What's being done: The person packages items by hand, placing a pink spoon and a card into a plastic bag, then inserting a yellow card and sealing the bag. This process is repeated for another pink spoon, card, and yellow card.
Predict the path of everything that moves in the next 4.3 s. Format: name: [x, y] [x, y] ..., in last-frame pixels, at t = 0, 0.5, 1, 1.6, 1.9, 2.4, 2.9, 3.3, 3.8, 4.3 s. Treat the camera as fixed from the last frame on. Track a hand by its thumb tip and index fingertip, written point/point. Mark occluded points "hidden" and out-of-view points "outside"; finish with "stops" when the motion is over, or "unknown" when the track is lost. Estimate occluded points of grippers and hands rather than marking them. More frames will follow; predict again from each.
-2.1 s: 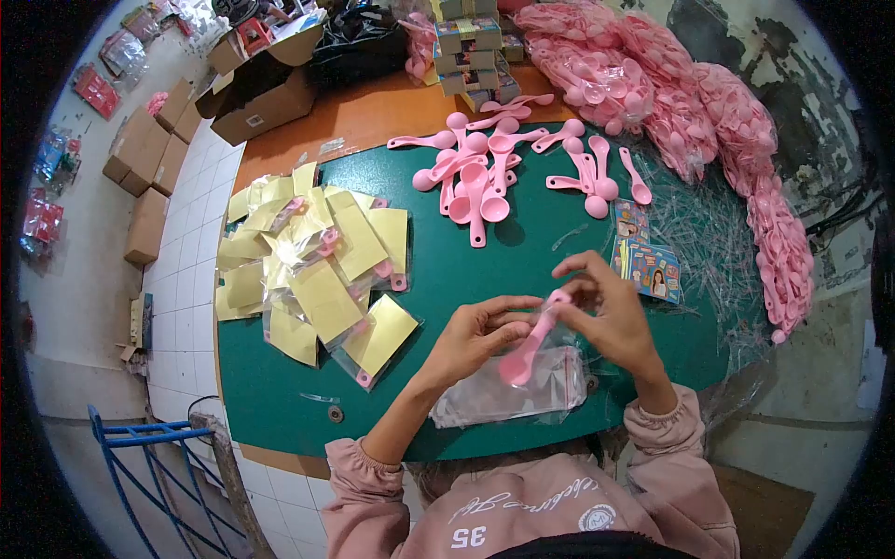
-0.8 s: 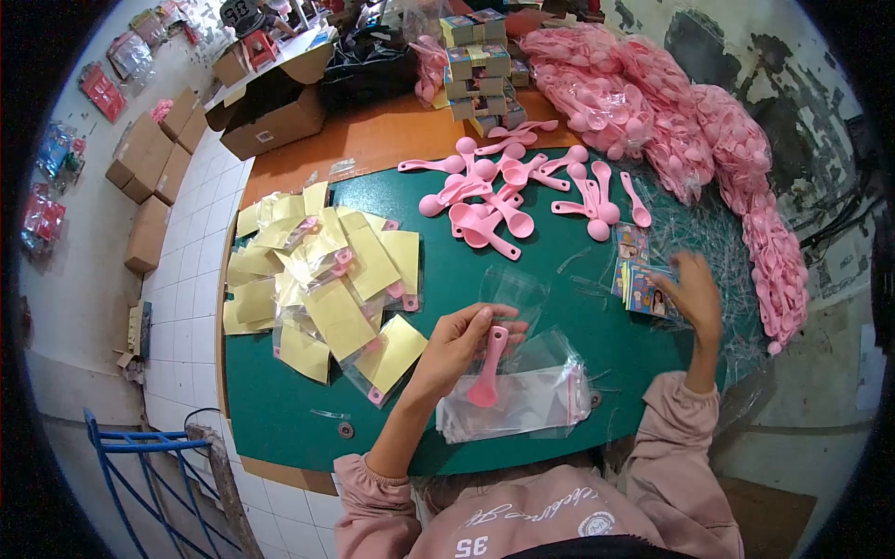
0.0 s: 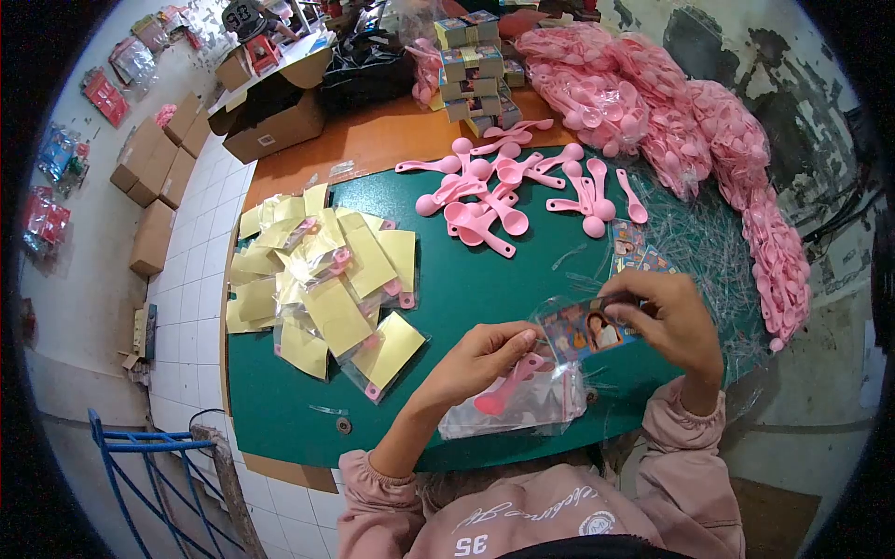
pink plastic spoon: [509, 384] [510, 390] [530, 363] [536, 365] [536, 363] [530, 337] [530, 347] [541, 368] [536, 366] [533, 373]
clear plastic bag: [524, 363] [521, 376] [539, 348] [542, 350] [541, 347] [510, 320] [509, 325] [517, 345] [510, 344] [508, 349]
printed card with yellow back: [585, 328] [580, 351] [551, 339] [543, 343] [535, 342] [505, 304] [504, 312] [514, 333] [508, 333] [505, 340]
left hand: [532, 336]/[545, 346] [544, 352]/[554, 346] [507, 374]/[507, 313] [507, 364]/[499, 304] [505, 361]/[499, 304] [504, 391]/[479, 349] [500, 392]/[480, 350] [532, 391]/[517, 339] [514, 401]/[506, 360] [513, 399]/[494, 355]
right hand: [618, 302]/[611, 290] [603, 329]/[599, 314] [575, 332]/[581, 323] [573, 346]/[580, 334] [574, 351]/[576, 342] [541, 403]/[534, 376] [516, 403]/[519, 388] [563, 415]/[564, 398] [545, 416]/[543, 394] [525, 429]/[526, 416]

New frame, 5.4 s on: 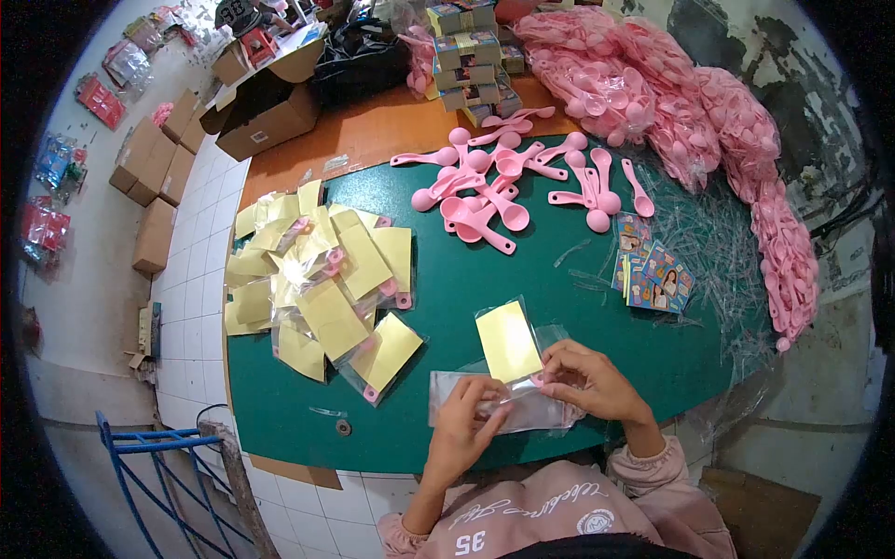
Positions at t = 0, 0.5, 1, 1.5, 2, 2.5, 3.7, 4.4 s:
clear plastic bag: [510, 348] [509, 349] [385, 318] hidden hidden hidden hidden hidden
printed card with yellow back: [508, 342] [508, 344] [383, 309] hidden hidden hidden hidden hidden
pile of yellow spoon packets: [319, 282] [319, 282] [319, 282] [274, 255] [273, 230] [294, 210] [312, 202] hidden
left hand: [504, 402]/[500, 383] [502, 390]/[490, 381] [411, 358]/[391, 318] [326, 305]/[294, 260] [264, 282]/[235, 250] [250, 229]/[225, 205] [367, 237]/[355, 191] [251, 244]/[233, 220]
right hand: [545, 392]/[545, 380] [542, 367]/[552, 361] [526, 378]/[526, 353] [525, 376]/[521, 357] [519, 376]/[519, 357] [546, 367]/[550, 346] [543, 357]/[546, 334] [609, 340]/[609, 316]

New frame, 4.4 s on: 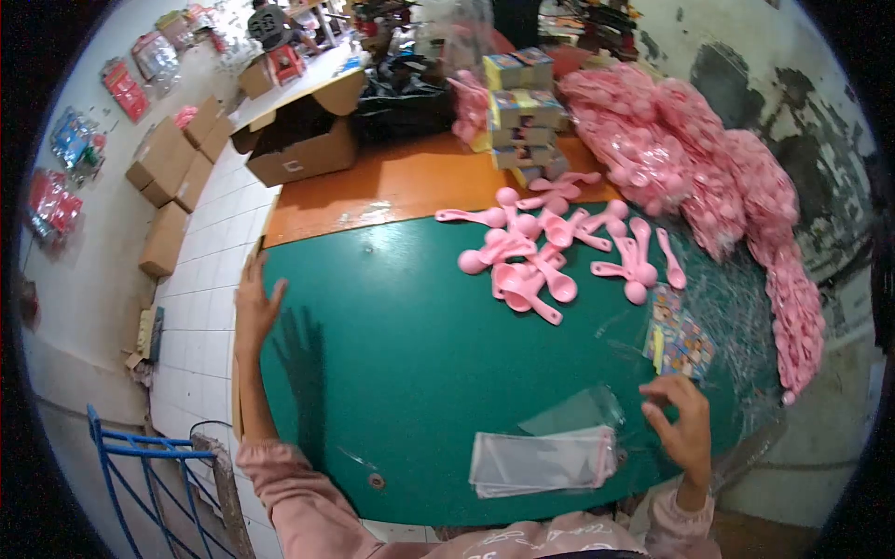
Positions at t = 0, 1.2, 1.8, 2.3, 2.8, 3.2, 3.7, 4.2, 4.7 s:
pink plastic spoon: [527, 293] [575, 338] [597, 382] [583, 391] [539, 433] [543, 418] [552, 433] [550, 440] [548, 441]
clear plastic bag: [571, 414] [559, 402] [566, 409] [565, 405] [550, 414] [559, 391] [568, 414] [569, 423] [562, 427]
printed card with yellow back: hidden [706, 366] [706, 366] [706, 366] [706, 366] [697, 350] [630, 409] [630, 423] [618, 422]
left hand: [282, 284]/[265, 256] [556, 388]/[557, 372] [563, 401]/[561, 378] [550, 397]/[557, 409] [556, 383]/[575, 386] [551, 374]/[568, 375] [571, 400]/[582, 403] [575, 406]/[584, 410] [571, 407]/[577, 418]
right hand: [647, 411]/[648, 390] [603, 335]/[602, 329] [636, 363]/[640, 345] [619, 370]/[624, 356] [610, 447]/[589, 410] [713, 344]/[721, 329] [650, 373]/[640, 358] [648, 391]/[637, 380] [638, 396]/[628, 387]

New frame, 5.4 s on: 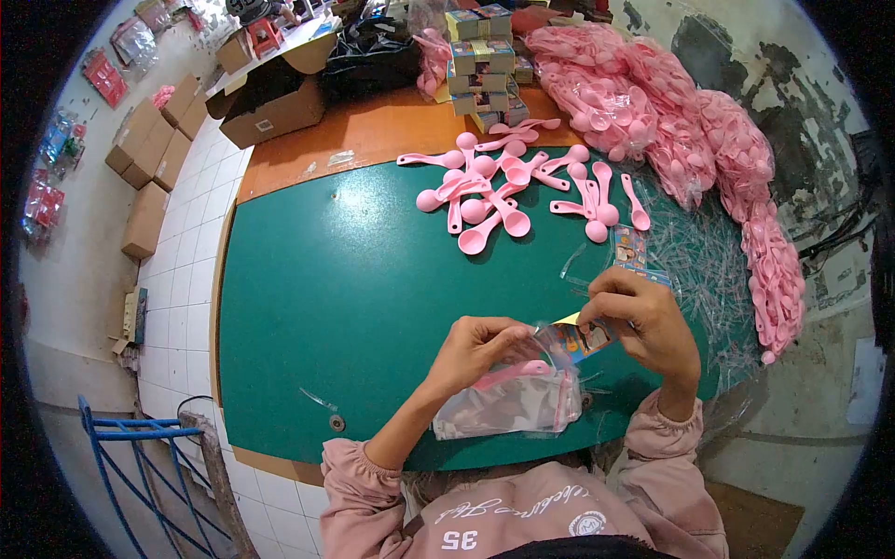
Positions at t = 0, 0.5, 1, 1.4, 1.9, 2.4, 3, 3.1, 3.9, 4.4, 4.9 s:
pink plastic spoon: [509, 372] [507, 369] [505, 364] [513, 367] [498, 381] [505, 360] [542, 320] [544, 320] [541, 332] [540, 339] [545, 344]
clear plastic bag: [529, 356] [521, 353] [517, 343] [527, 348] [517, 363] [521, 346] [547, 315] [529, 309] [510, 310] [530, 320] [528, 317]
printed card with yellow back: [575, 337] [566, 329] [563, 326] [550, 334] [538, 348] [517, 339] [533, 304] [514, 291] [508, 295] [529, 303] [531, 303]
left hand: [524, 328]/[535, 339] [518, 328]/[523, 329] [512, 318]/[518, 327] [527, 334]/[530, 325] [532, 348]/[528, 306] [485, 359]/[494, 332] [491, 322]/[472, 273] [497, 341]/[477, 305] [494, 363]/[478, 325] [512, 365]/[518, 332] [501, 365]/[515, 355]
right hand: [606, 327]/[589, 316] [592, 309]/[582, 301] [597, 320]/[585, 309] [576, 323]/[561, 309] [542, 340]/[538, 322] [552, 337]/[551, 321] [568, 312]/[572, 302] [549, 332]/[549, 305] [512, 386]/[517, 370] [657, 337]/[656, 323] [549, 371]/[557, 346]

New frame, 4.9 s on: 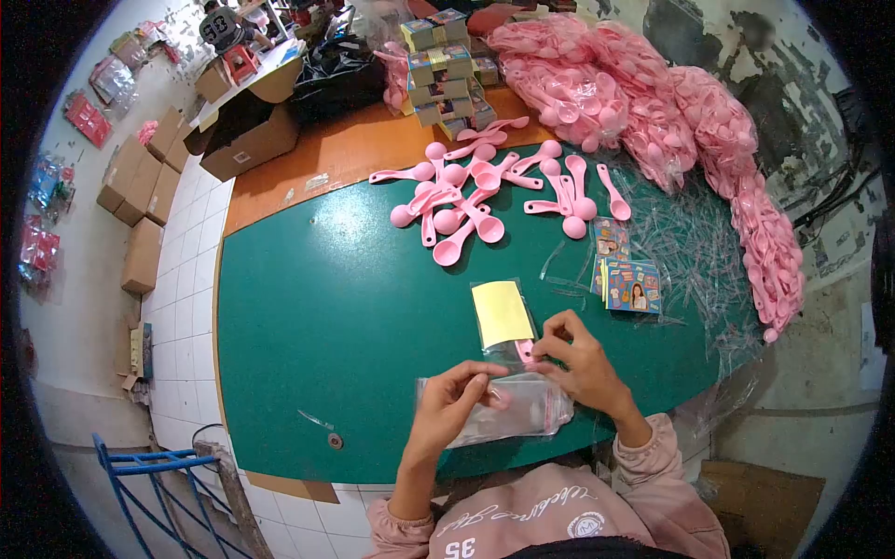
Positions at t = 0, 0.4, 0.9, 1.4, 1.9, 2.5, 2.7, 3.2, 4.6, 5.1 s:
pink plastic spoon: [524, 349] [529, 351] [523, 349] [523, 346] [511, 349] [302, 296] stops
clear plastic bag: [503, 324] [504, 323] [496, 321] [496, 318] [486, 322] [288, 283] stops
printed card with yellow back: [501, 312] [501, 315] [493, 314] [493, 311] [485, 314] [283, 276] stops
pink plastic spoon: [555, 207] [555, 207] [555, 207] [555, 207] [555, 207] [570, 238] [576, 254] [566, 338] [521, 344] [471, 363]
clear plastic bag: hidden hidden hidden hidden hidden [495, 403] [494, 401] [504, 375] [514, 353] [485, 332]
left hand: [481, 374]/[495, 362] [496, 376]/[495, 363] [492, 367]/[482, 364] [495, 353]/[476, 345] [479, 352]/[474, 341] [516, 386]/[509, 369] [512, 380]/[508, 369] [505, 367]/[501, 349] [496, 340]/[506, 321] [485, 303]/[507, 317]
right hand: [532, 376]/[537, 350] [535, 364]/[541, 354] [530, 342]/[537, 338] [528, 343]/[531, 331] [519, 348]/[513, 330] [556, 203]/[552, 190] [587, 229]/[579, 224] [584, 313]/[584, 300] [541, 313]/[550, 290] [539, 364]/[514, 324]

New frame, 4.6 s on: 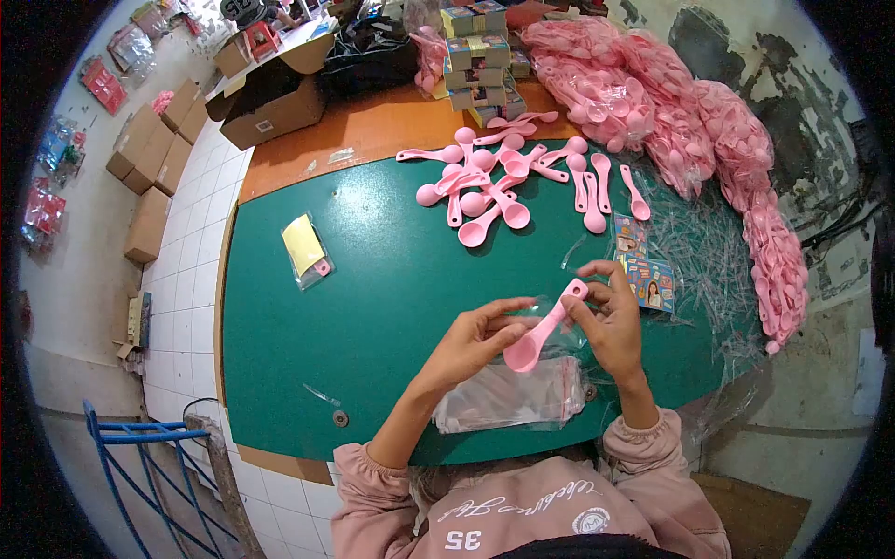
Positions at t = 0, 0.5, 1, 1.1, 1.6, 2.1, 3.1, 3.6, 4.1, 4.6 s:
pink plastic spoon: [545, 327] [495, 343] [487, 341] [485, 345] [497, 362] [492, 367] [510, 324] [503, 321] stops
clear plastic bag: [538, 335] [513, 312] [509, 304] [510, 311] [517, 348] [513, 351] [522, 311] [520, 307] [526, 314] [528, 310]
printed card with yellow back: [652, 284] [652, 284] [663, 283] [663, 283] [562, 330] [536, 336] [523, 298] [514, 297] stops
left hand: [522, 322]/[531, 304] [515, 283]/[533, 299] [490, 274]/[513, 289] [496, 280]/[517, 298] [528, 320]/[531, 327] [528, 319]/[538, 300] [473, 300]/[475, 269] [472, 307]/[469, 263] stops
right hand: [568, 298]/[578, 276] [571, 343]/[544, 305] [680, 274]/[691, 262] [680, 270]/[687, 261] [574, 310]/[577, 293] [557, 330]/[555, 321] [559, 304]/[555, 298] [562, 305]/[553, 287] [586, 299]/[587, 280] [559, 324]/[546, 293]

